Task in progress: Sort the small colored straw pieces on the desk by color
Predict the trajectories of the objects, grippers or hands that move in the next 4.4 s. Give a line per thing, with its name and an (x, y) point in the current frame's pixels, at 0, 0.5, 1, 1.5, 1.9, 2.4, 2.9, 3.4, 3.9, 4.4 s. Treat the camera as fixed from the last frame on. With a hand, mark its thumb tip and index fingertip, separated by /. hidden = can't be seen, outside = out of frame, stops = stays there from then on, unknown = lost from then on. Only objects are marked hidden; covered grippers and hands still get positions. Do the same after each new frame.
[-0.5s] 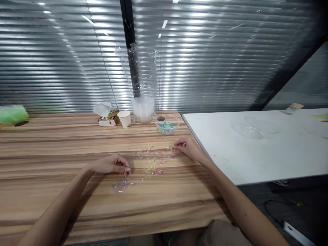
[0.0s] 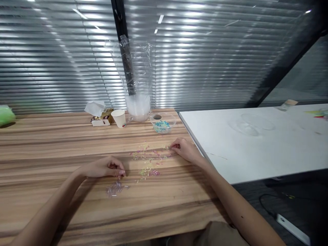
right hand: (173, 147)/(171, 149) (171, 148)/(171, 149) (169, 153)/(168, 154) (171, 156)/(169, 157) (170, 151)/(166, 153) (165, 155)/(161, 158) (166, 157)/(162, 159) (166, 157)/(164, 159) (164, 157)/(163, 158) (160, 156)/(157, 159)

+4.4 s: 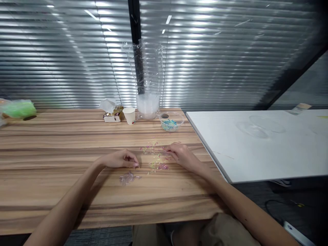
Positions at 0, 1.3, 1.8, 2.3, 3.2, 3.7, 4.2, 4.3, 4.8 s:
right hand: (169, 152)/(166, 154) (136, 186)/(131, 187) (163, 165)/(164, 169) (162, 164)/(162, 166) (165, 162)/(164, 167) (165, 162)/(165, 166) (163, 163)/(164, 167) stops

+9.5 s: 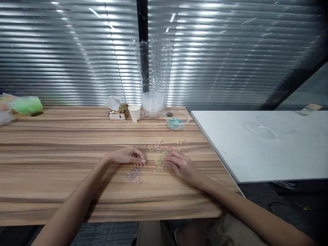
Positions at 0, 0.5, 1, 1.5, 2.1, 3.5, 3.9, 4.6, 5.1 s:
left hand: (146, 164)/(144, 167) (146, 164)/(144, 167) (146, 163)/(144, 167) (147, 163)/(143, 167) (146, 163)/(144, 167) (146, 163)/(144, 167) (146, 164)/(145, 167) (142, 176)/(144, 174) (146, 179)/(146, 177)
right hand: (169, 162)/(165, 164) (168, 162)/(164, 163) (168, 163)/(163, 163) (167, 164)/(163, 164) (167, 163)/(163, 164) (161, 170)/(158, 172) (147, 177)/(143, 179) (176, 175)/(167, 173) (176, 175)/(167, 174)

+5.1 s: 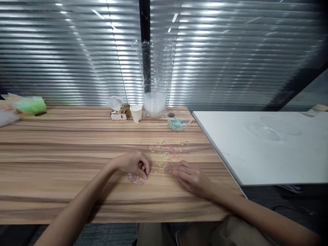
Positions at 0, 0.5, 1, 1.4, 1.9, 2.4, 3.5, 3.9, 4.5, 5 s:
left hand: (147, 180)/(147, 177) (157, 176)/(153, 171) (160, 172)/(153, 166) (159, 172)/(153, 166) (157, 172)/(153, 168) (149, 173)/(146, 170) (149, 170)/(144, 173) (150, 164)/(142, 169) (152, 163)/(147, 167) (151, 163)/(143, 168)
right hand: (177, 177)/(169, 175) (177, 178)/(170, 179) (172, 160)/(170, 161) (171, 160)/(170, 160) (171, 160)/(169, 162) (171, 161)/(169, 163) (189, 151)/(185, 150) (178, 151)/(177, 152) (172, 177)/(164, 165) (179, 157)/(178, 144)

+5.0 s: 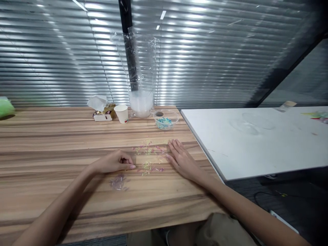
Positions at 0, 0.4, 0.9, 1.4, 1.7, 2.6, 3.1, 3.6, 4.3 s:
clear plastic bag of stacked containers: (141, 93) (141, 93) (141, 93) (141, 93) (141, 93) (141, 93) (141, 93) (142, 92) (106, 96)
left hand: (136, 167)/(129, 173) (136, 167)/(129, 173) (136, 167)/(128, 172) (136, 167)/(131, 172) (136, 168)/(131, 172) (134, 167)/(130, 171) (131, 160)/(130, 164) (130, 156)/(131, 161) (77, 131)/(115, 120)
right hand: (166, 158)/(165, 145) (170, 154)/(167, 145) (168, 157)/(164, 144) (163, 166)/(155, 154) (164, 159)/(161, 147) (175, 129)/(174, 121) (144, 75)/(144, 51) (139, 30)/(141, 41) unknown

